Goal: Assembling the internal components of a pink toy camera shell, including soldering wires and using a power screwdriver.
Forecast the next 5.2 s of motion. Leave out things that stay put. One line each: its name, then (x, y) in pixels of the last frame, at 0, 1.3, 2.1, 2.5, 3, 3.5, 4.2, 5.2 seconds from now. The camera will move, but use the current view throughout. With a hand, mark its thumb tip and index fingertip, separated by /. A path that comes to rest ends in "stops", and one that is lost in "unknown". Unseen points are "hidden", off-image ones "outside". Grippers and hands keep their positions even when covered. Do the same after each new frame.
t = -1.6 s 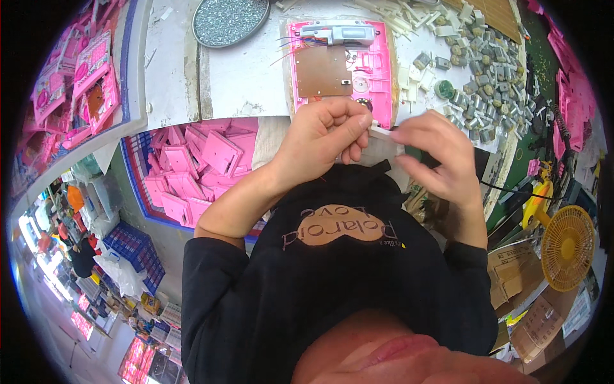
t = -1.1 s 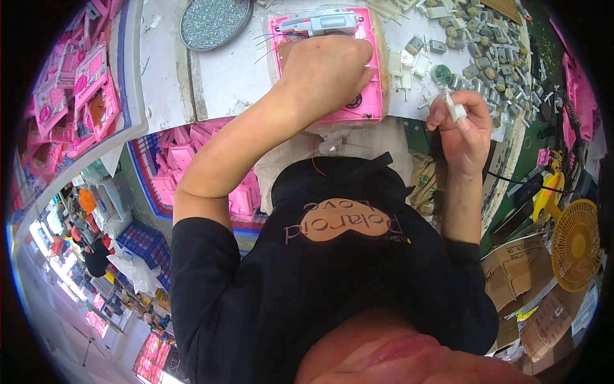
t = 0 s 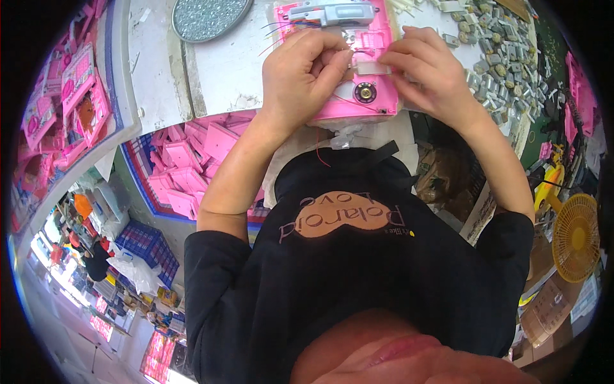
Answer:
small grey motor: hidden (477, 77) (494, 94) (492, 96) (488, 94) (484, 85) (401, 88) (392, 104)
left hand: (346, 57)/(339, 51) (477, 70)/(465, 74) unknown
right hand: (396, 75)/(383, 57) (477, 84)/(491, 79) (511, 121)/(504, 109) (506, 123)/(501, 111) (502, 121)/(499, 107) (466, 79)/(462, 53) (405, 110)/(390, 67) (397, 111)/(388, 88)

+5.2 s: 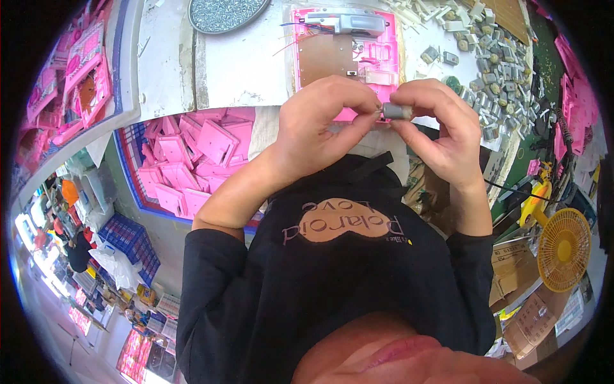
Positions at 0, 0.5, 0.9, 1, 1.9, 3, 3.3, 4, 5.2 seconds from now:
small grey motor: (396, 111) (397, 106) (431, 84) (410, 74) (378, 51) hidden hidden hidden (389, 51)
thin coloured wires: (295, 38) (295, 38) (295, 38) (295, 38) (312, 43) (310, 52) (325, 40) (379, 45) (371, 57)
left hand: (371, 117)/(372, 106) (371, 109)/(376, 97) (374, 72)/(376, 62) (359, 83)/(362, 75) (319, 68)/(312, 66) (323, 82)/(317, 76) (328, 75)/(323, 62) (369, 47)/(370, 42) (373, 60)/(370, 50)
right hand: (400, 119)/(394, 96) (402, 120)/(406, 106) (429, 98)/(436, 83) (414, 84)/(417, 70) (400, 58)/(393, 46) (340, 40)/(329, 29) (368, 53)/(366, 42) (380, 52)/(380, 41) (555, 211)/(555, 197)

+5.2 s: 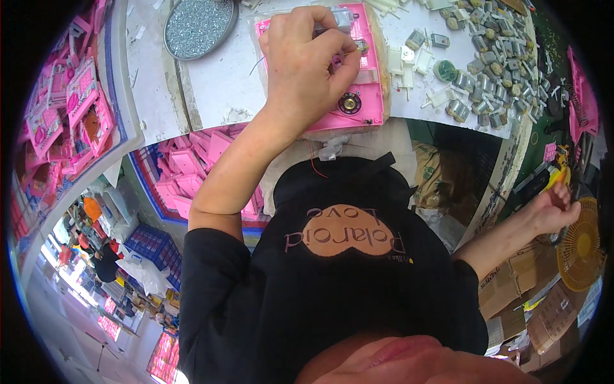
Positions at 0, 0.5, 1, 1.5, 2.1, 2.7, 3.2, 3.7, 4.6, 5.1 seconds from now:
black soldering iron: (558, 216) (446, 111) (435, 106) (449, 110) (440, 98) (436, 97) (428, 95) (449, 102) (451, 95) (438, 98)
left hand: (353, 57)/(346, 47) (353, 56)/(347, 48) (353, 55)/(347, 48) (353, 54)/(345, 48) (357, 54)/(349, 51) (357, 55)/(349, 50) (360, 56)/(350, 51) (361, 53)/(351, 48) (349, 44)/(349, 38) (353, 49)/(349, 47)
right hand: (574, 206)/(574, 189) (443, 125)/(450, 104) (430, 118)/(437, 97) (445, 126)/(454, 103) (437, 110)/(445, 88) (431, 108)/(438, 86) (424, 108)/(430, 88) (444, 115)/(454, 95) (448, 111)/(459, 88) (435, 110)/(443, 89)

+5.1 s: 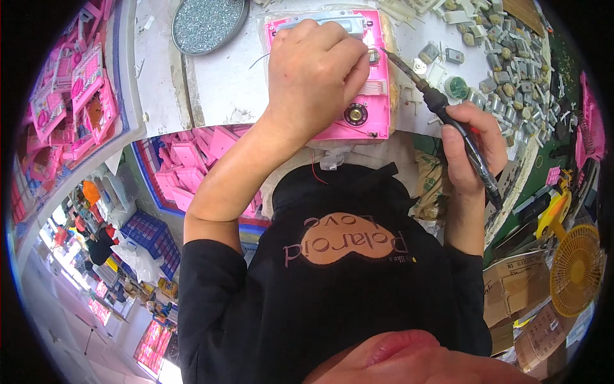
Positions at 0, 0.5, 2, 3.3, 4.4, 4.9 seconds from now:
black soldering iron: (446, 115) (440, 114) (452, 124) (452, 124) (449, 108) (416, 56)
left hand: (362, 58)/(358, 55) (364, 58)/(355, 61) (361, 58)/(355, 59) (359, 61)/(361, 50) (286, 52)/(278, 50) (310, 52)/(313, 39)
right hand: (441, 128)/(451, 107) (433, 126)/(443, 105) (444, 133)/(458, 116) (445, 135)/(457, 116) (446, 124)/(458, 101) (387, 75)/(392, 27)

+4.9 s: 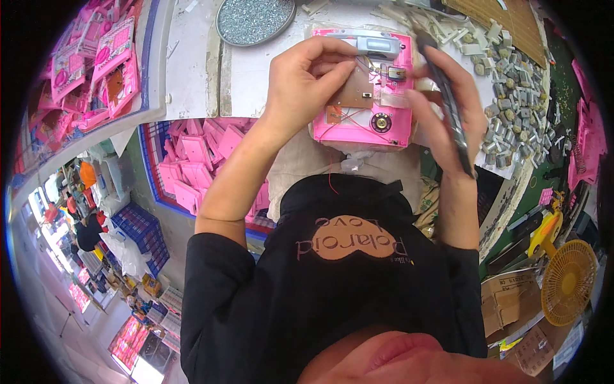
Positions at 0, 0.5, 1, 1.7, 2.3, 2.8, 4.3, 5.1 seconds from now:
black soldering iron: (439, 79) (411, 43) (416, 49) (455, 114) (431, 113) (428, 111) (432, 125) (439, 117)
thin coloured wires: (363, 62) (367, 53) (375, 52) (373, 60) (371, 60) hidden (372, 60) (374, 62)
left hand: (348, 63)/(352, 52) (364, 55)/(366, 47) (367, 57)/(364, 54) (357, 58)/(354, 59) (358, 58)/(353, 58) unknown
right hand: (413, 92)/(423, 53) (376, 54)/(389, 8) (387, 55)/(400, 15) (447, 116)/(459, 94) (418, 117)/(427, 96) (415, 117)/(423, 97) (422, 124)/(425, 113) (428, 120)/(434, 102)

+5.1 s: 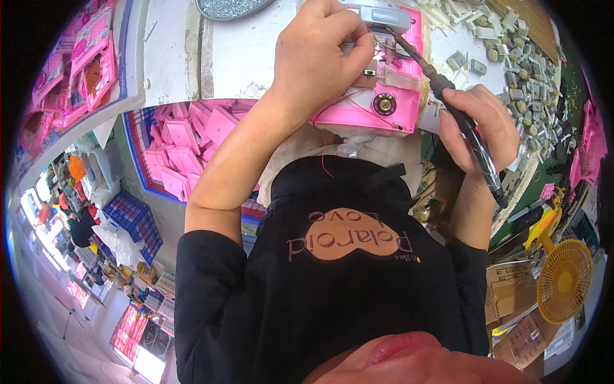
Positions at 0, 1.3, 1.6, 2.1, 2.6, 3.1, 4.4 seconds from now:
black soldering iron: (454, 103) (455, 102) (465, 109) (475, 111) (445, 94) (444, 93) (474, 116)
right hand: (439, 105)/(449, 86) (442, 106)/(452, 86) (453, 112)/(464, 91) (462, 113)/(477, 95) (430, 95)/(433, 74) (430, 91)/(433, 72) (464, 120)/(477, 103)

